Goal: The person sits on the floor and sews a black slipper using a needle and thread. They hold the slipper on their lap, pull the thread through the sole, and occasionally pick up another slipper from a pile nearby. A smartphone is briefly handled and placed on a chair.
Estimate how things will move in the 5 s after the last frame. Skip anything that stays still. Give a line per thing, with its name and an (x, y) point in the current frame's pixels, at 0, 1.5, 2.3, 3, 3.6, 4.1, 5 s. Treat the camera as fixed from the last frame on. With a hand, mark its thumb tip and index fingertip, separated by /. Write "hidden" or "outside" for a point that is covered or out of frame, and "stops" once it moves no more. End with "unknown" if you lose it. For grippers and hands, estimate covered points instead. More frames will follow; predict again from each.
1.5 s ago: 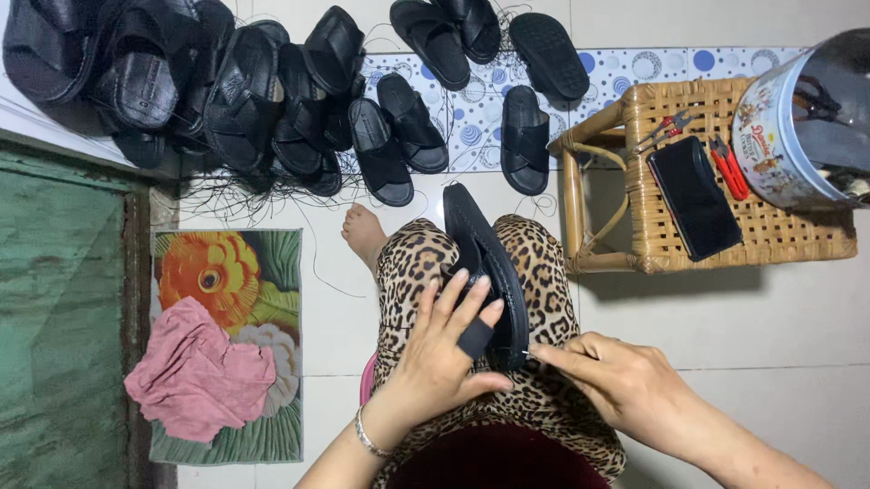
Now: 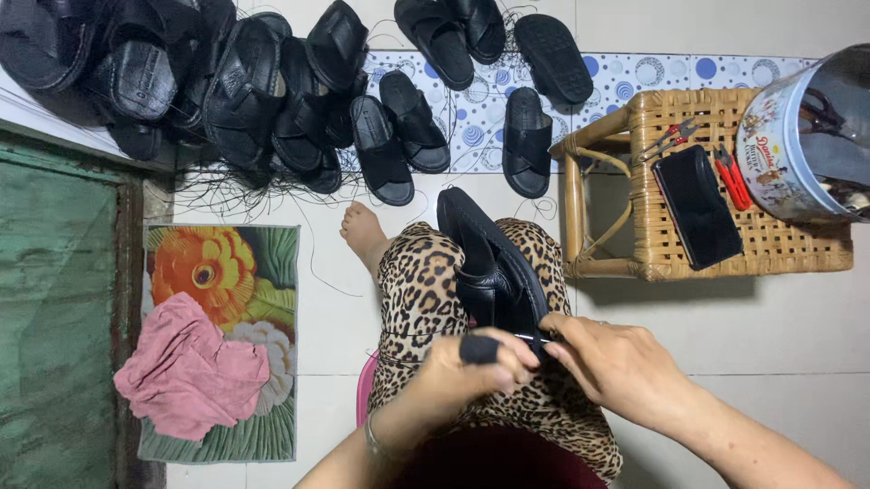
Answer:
black cross-strap slipper: (495, 272) (491, 273) (493, 278) (492, 275) (492, 275) (491, 303) (498, 294)
sewing awl with wooden handle: (546, 340) (595, 374) (557, 384) (799, 299) (596, 351) hidden hidden
black sewing thread: (508, 337) (486, 337) (514, 372) (621, 312) (499, 333) hidden hidden
left hand: (517, 377)/(520, 382) (462, 301)/(439, 328) (493, 352)/(490, 365) (395, 307)/(390, 274) (369, 273)/(373, 270) (530, 403)/(487, 416) (520, 365)/(525, 338)
right hand: (553, 353)/(548, 326) (556, 399)/(567, 337) (552, 382)/(533, 382) (792, 272)/(801, 256) (564, 338)/(555, 351) (516, 340)/(521, 289) (568, 362)/(559, 388)

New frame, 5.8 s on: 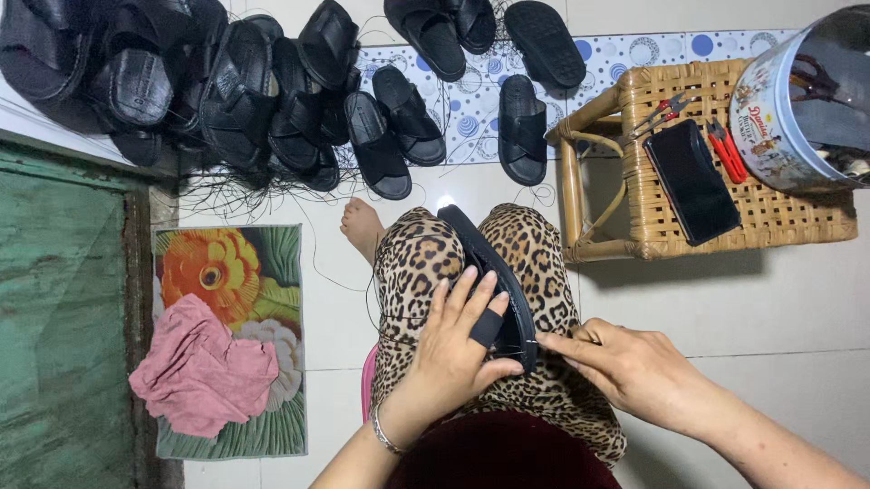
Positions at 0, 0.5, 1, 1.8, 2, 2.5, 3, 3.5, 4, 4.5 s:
sewing awl with wooden handle: (549, 345) (550, 340) (543, 339) (648, 352) (591, 371) (563, 329) (584, 332) (572, 333) (576, 316) (545, 344)
black sewing thread: hidden hidden (494, 340) (590, 349) (545, 336) (518, 337) (530, 328) (542, 320) (475, 345) (498, 345)
left hand: (524, 367)/(504, 296) (529, 361)/(512, 294) (513, 357)/(497, 342) (477, 324)/(485, 296) (505, 338)/(507, 299) (462, 332)/(480, 326) (522, 410)/(519, 419) (499, 334)/(456, 353) (435, 351)/(410, 363) (494, 340)/(465, 286)
right hand: (575, 367)/(542, 339) (565, 357)/(544, 337) (547, 349)/(544, 329) (633, 366)/(609, 316) (576, 348)/(572, 366) (571, 313)/(571, 320) (558, 336)/(550, 295) (568, 293)/(570, 324) (560, 335)/(540, 285) (565, 364)/(531, 332)

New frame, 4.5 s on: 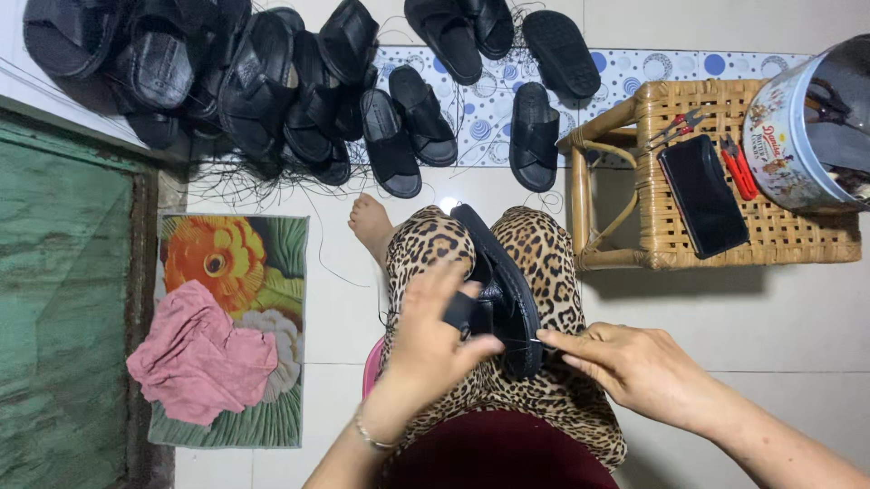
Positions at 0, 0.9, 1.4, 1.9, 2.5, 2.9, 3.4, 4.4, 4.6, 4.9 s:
sewing awl with wooden handle: (555, 348) (549, 336) (547, 337) (595, 362) (573, 370) (585, 350) (600, 326) (587, 338) (602, 323) (555, 341)
black sewing thread: (508, 345) (517, 339) (522, 335) (553, 335) (542, 346) (538, 317) (538, 318) (537, 320) (395, 317) (475, 326)
left hand: (505, 340)/(478, 285) (528, 354)/(503, 323) (515, 342)/(512, 351) (511, 340)/(516, 300) (513, 352)/(524, 345) (472, 324)/(493, 310) (527, 392)/(495, 422) (522, 381)/(493, 379) (339, 300)/(331, 312) (436, 299)/(421, 275)
right hand: (573, 368)/(541, 335) (551, 350)/(540, 318) (558, 352)/(545, 324) (576, 344)/(581, 362) (556, 362)/(543, 368) (594, 300)/(596, 307) (570, 323)/(568, 280) (546, 343)/(536, 312) (593, 333)/(568, 277) (572, 359)/(541, 329)

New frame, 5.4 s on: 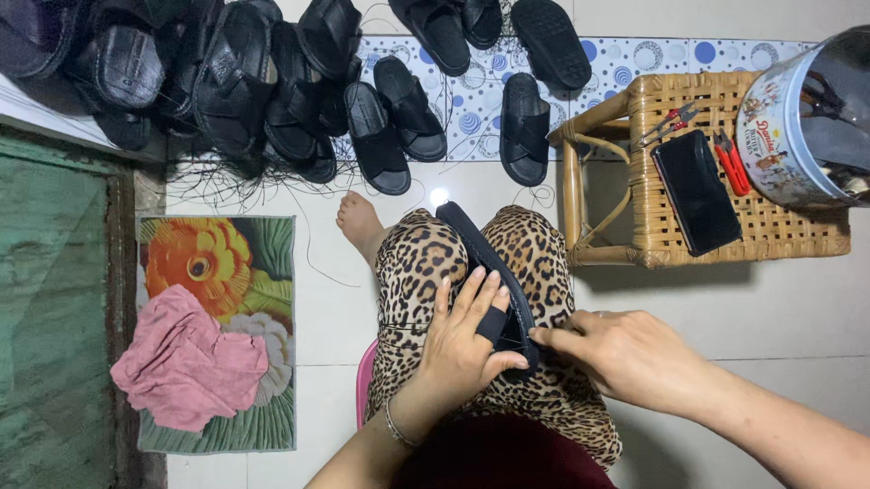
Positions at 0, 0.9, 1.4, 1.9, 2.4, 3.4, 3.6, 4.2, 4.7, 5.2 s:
black cross-strap slipper: (495, 285) (493, 290) (491, 292) (493, 294) (491, 295) (491, 295) (491, 295) (492, 280) (483, 279) (476, 287)
sewing awl with wooden handle: (544, 338) (541, 339) (588, 363) (578, 345) (569, 329) (587, 319) (549, 334) (553, 334) (531, 330) (540, 333)
black sewing thread: (485, 335) (518, 340) (540, 341) (511, 333) (497, 333) (468, 333) (414, 328) hidden hidden (511, 339)
left hand: (531, 362)/(505, 292) (506, 352)/(514, 343) (501, 331)/(504, 299) (460, 326)/(475, 295) (531, 428)/(535, 429) (419, 325)/(410, 339) (329, 295)/(320, 309) (530, 359)/(506, 292) (525, 359)/(499, 287) (515, 381)/(515, 381)
right hand: (585, 360)/(537, 333) (552, 356)/(537, 330) (566, 348)/(571, 365) (606, 288)/(602, 293) (543, 337)/(529, 299) (579, 332)/(558, 276) (573, 356)/(537, 319) (603, 347)/(543, 326) (538, 342)/(534, 327) (546, 346)/(561, 337)

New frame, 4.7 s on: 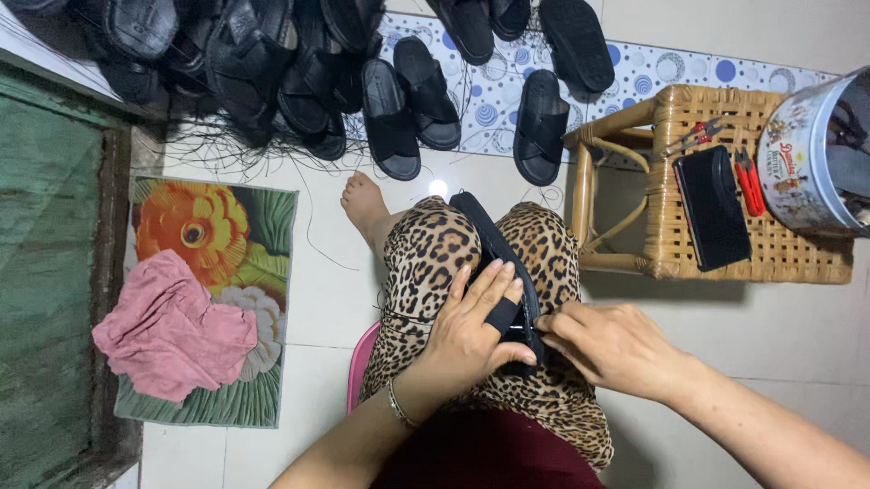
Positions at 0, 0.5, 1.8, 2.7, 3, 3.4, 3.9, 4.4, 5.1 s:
sewing awl with wooden handle: (544, 330) (550, 334) (541, 356) (568, 352) (597, 323) (604, 337) (556, 333) (561, 329) (546, 324)
black sewing thread: hidden (531, 337) (519, 341) (482, 328) (489, 331) (539, 325) (434, 322) hidden hidden
left hand: (539, 359)/(519, 284) (532, 380)/(532, 380) (517, 340)/(522, 302) (411, 298)/(411, 317) (410, 294)/(408, 311) (528, 396)/(538, 388) (385, 280)/(372, 274) (542, 351)/(516, 287) (539, 350)/(515, 283)
right hand: (550, 344)/(547, 327) (556, 348)/(572, 341) (521, 353)/(522, 338) (572, 352)/(556, 362) (595, 275)/(591, 315) (559, 324)/(544, 337) (580, 355)/(546, 322) (585, 349)/(550, 321) (550, 334)/(553, 321)

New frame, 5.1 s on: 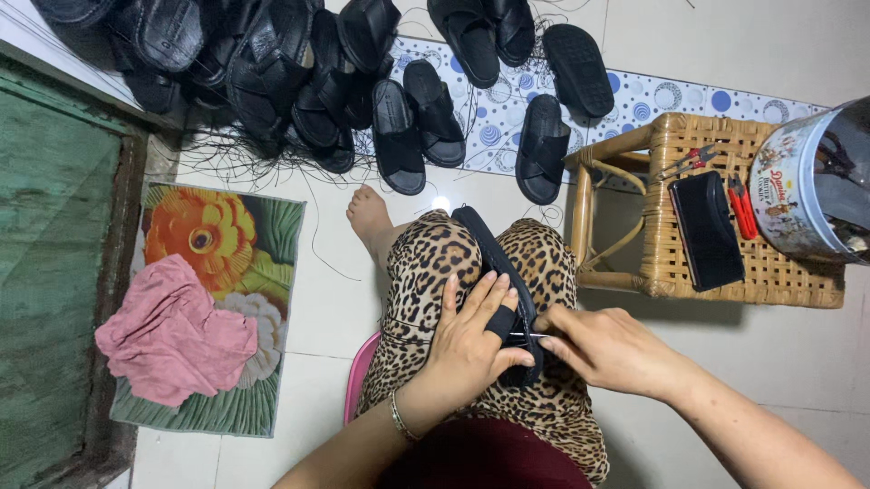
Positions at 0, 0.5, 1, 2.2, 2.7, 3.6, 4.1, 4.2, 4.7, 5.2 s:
black cross-strap slipper: (503, 285) (503, 299) (517, 302) (497, 282) (505, 288) (491, 312) (491, 312) (491, 312) (485, 313) (483, 309)
sewing awl with wooden handle: (542, 336) (544, 339) (562, 338) (607, 346) (591, 359) (621, 359) (577, 361) (548, 368) hidden hidden
black sewing thread: hidden (521, 341) (529, 339) (564, 343) (557, 335) hidden hidden hidden hidden hidden
left hand: (535, 360)/(513, 295) (516, 359)/(524, 354) (513, 334)/(518, 293) (538, 354)/(519, 289) (550, 363)/(522, 297) (495, 366)/(478, 318) (321, 301)/(300, 272) (372, 323)/(365, 326) (467, 372)/(427, 393) (464, 375)/(431, 391)
right hand: (545, 345)/(549, 333) (551, 349)/(545, 332) (589, 355)/(550, 325) (628, 363)/(589, 331) (589, 321)/(578, 348) (629, 333)/(631, 291) (575, 368)/(575, 320) (549, 374)/(540, 329) (502, 389)/(485, 357) (492, 380)/(471, 351)

